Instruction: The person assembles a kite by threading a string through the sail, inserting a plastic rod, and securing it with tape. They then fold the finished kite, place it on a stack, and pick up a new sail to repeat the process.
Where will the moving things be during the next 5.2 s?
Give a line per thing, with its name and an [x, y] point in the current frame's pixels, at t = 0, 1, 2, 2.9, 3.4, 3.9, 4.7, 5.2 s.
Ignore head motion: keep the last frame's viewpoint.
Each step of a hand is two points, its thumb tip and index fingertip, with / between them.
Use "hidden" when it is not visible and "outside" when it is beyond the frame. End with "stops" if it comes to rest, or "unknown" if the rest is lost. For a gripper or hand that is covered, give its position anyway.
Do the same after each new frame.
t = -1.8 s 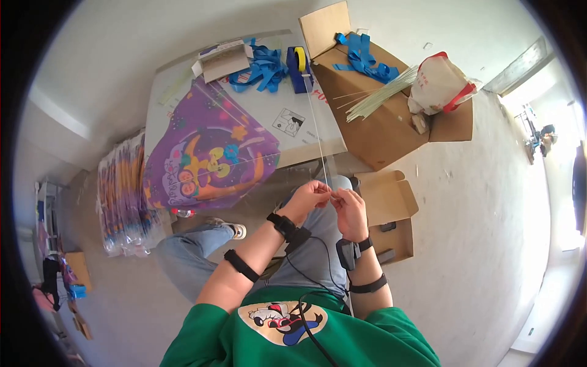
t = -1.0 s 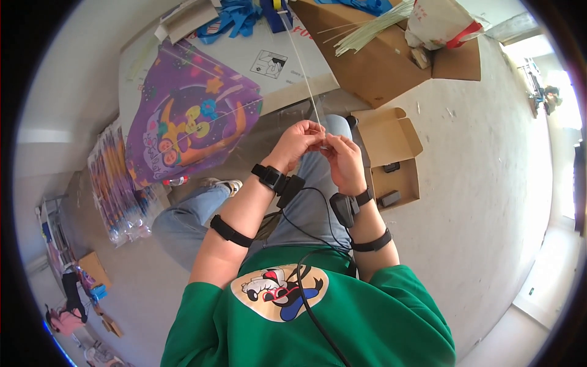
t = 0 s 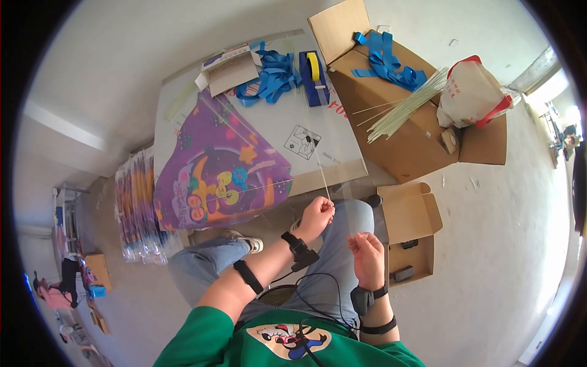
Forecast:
thin white plastic rod: [320, 165] [305, 129] stops
long strip of clear tape: [343, 179] [343, 174] [312, 185] [226, 206] [234, 195] [234, 192] [239, 191] [241, 193]
left hand: [333, 209]/[332, 208] [313, 93]/[317, 97] [232, 112]/[232, 109] [162, 220]/[162, 218] [170, 211]/[170, 209] [175, 208]/[175, 208] [181, 208]/[180, 207] [181, 208]/[180, 207]
right hand: [360, 236]/[358, 239] [362, 249]/[360, 253] [381, 263]/[380, 264] [319, 183]/[320, 185] [315, 171]/[315, 170] [314, 168]/[315, 169] [314, 166]/[315, 163] [313, 168]/[316, 164]

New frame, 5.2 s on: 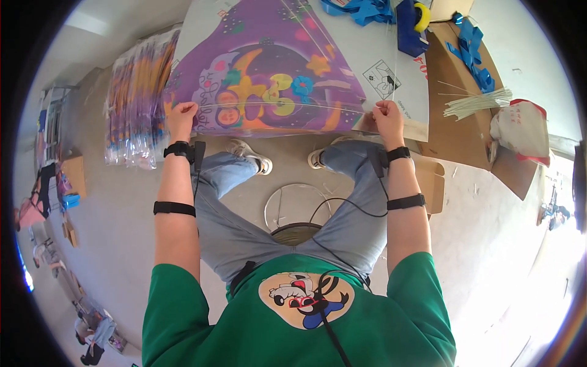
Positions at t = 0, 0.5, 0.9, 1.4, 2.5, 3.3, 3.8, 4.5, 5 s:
purple printed kite sail: [269, 78] [269, 78] [269, 78] [269, 78] [269, 78] [269, 78] [269, 78] [269, 78] [260, 69]
left hand: [196, 105]/[194, 104] [197, 105]/[195, 105] [197, 105]/[196, 105] [198, 105]/[194, 106] [198, 104]/[188, 104] [294, 121]/[296, 99] [292, 122]/[295, 100] [280, 108]/[278, 85] [260, 127]/[252, 108]
right hand: [374, 108]/[377, 105] [376, 111]/[378, 106] [376, 111]/[378, 107] [376, 111]/[377, 107] [373, 111]/[375, 106] [371, 111]/[375, 107] [367, 113]/[373, 109] [376, 125]/[377, 129] [340, 124]/[340, 129]

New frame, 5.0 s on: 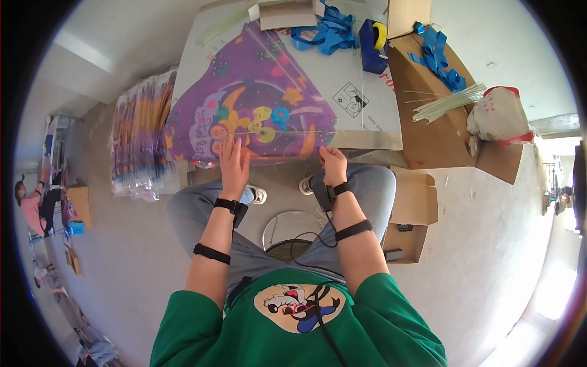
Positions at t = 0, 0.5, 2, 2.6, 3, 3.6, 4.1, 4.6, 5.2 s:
purple printed kite sail: [249, 106] [249, 110] [311, 49] [309, 80] [277, 89] [255, 93] [247, 101] [246, 104] [245, 106]
left hand: [249, 154]/[241, 138] [221, 155]/[213, 143] [213, 136]/[208, 127] [285, 113]/[283, 108] [230, 139]/[227, 136] [223, 135]/[224, 136] [210, 138]/[209, 138] [208, 150]/[211, 150] [272, 162]/[274, 160]
right hand: [320, 147]/[321, 152] [332, 132]/[332, 134] [281, 143]/[275, 137] [286, 160]/[277, 153] [287, 158]/[272, 147] [284, 162]/[272, 149] [284, 164]/[272, 149] [286, 165]/[274, 149] [287, 169]/[284, 163]

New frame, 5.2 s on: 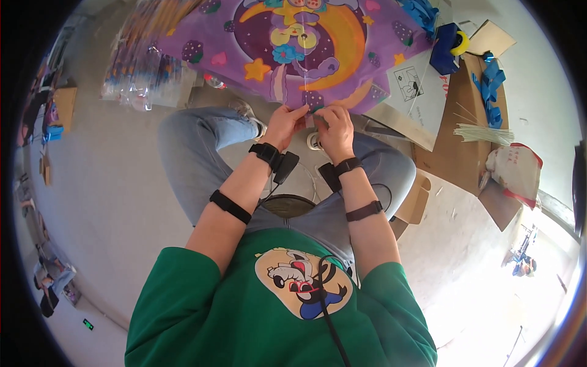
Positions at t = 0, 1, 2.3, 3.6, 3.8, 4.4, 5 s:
purple printed kite sail: [298, 37] [297, 40] [297, 39] [294, 39] [290, 39] stops
thin white kite string: hidden hidden hidden [301, 84] [301, 84] [304, 78] [302, 71]
left hand: [305, 106]/[308, 105] [303, 113]/[303, 113] [306, 116]/[301, 111] [299, 116]/[298, 119] [298, 117]/[295, 121] [298, 116]/[298, 112] [288, 112]/[288, 120]
right hand: [320, 120]/[321, 113] [315, 115]/[317, 113] [311, 114]/[315, 113] [311, 119]/[314, 125] [321, 93]/[325, 92] [307, 52]/[308, 49] [306, 51]/[307, 48]

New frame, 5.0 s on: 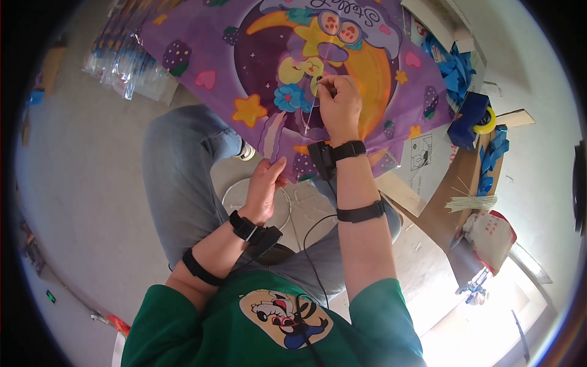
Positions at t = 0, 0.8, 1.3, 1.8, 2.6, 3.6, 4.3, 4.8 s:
purple printed kite sail: [303, 70] [304, 66] [303, 68] [306, 66] [323, 64] [309, 63] [309, 71] [306, 71]
short piece of clear tape: hidden hidden hidden hidden hidden [462, 134] [389, 162] [295, 173]
thin white kite string: [311, 112] [307, 112] [300, 104] [306, 100] [310, 110] [310, 110] [310, 110] hidden
left hand: [283, 160]/[281, 166] [269, 145]/[263, 153] [266, 143]/[263, 140] [267, 137]/[267, 133] [253, 119]/[259, 116] [260, 141]/[271, 138] [280, 148]/[285, 148] [281, 149]/[283, 152]
right hand: [322, 88]/[325, 85] [324, 82]/[327, 76] [317, 80]/[318, 77] [319, 74]/[321, 73] [442, 153]/[439, 152] [463, 137]/[461, 138] [399, 161]/[396, 159] [299, 172]/[309, 165]

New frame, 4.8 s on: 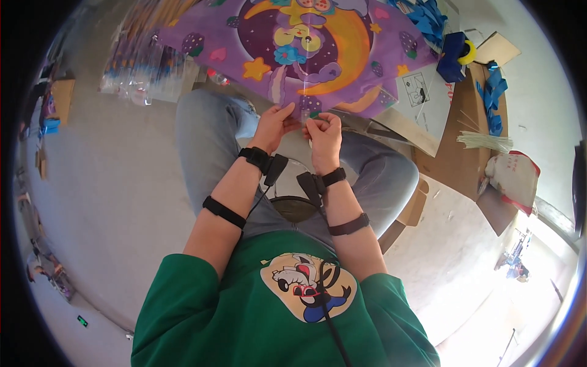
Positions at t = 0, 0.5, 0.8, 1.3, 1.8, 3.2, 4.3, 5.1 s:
purple printed kite sail: [298, 39] [299, 39] [298, 37] [298, 41] [297, 41] [314, 28] hidden hidden
left hand: [292, 104]/[294, 108] [296, 105]/[298, 107] [302, 109]/[299, 109] [306, 111]/[297, 111] [306, 111]/[296, 112] [231, 32]/[232, 31] unknown
right hand: [310, 120]/[319, 115] [308, 120]/[319, 119] [308, 120]/[318, 119] [306, 123]/[318, 122] [309, 125]/[302, 128] [342, 110]/[337, 116] [337, 67]/[343, 54] [351, 113]/[349, 107]

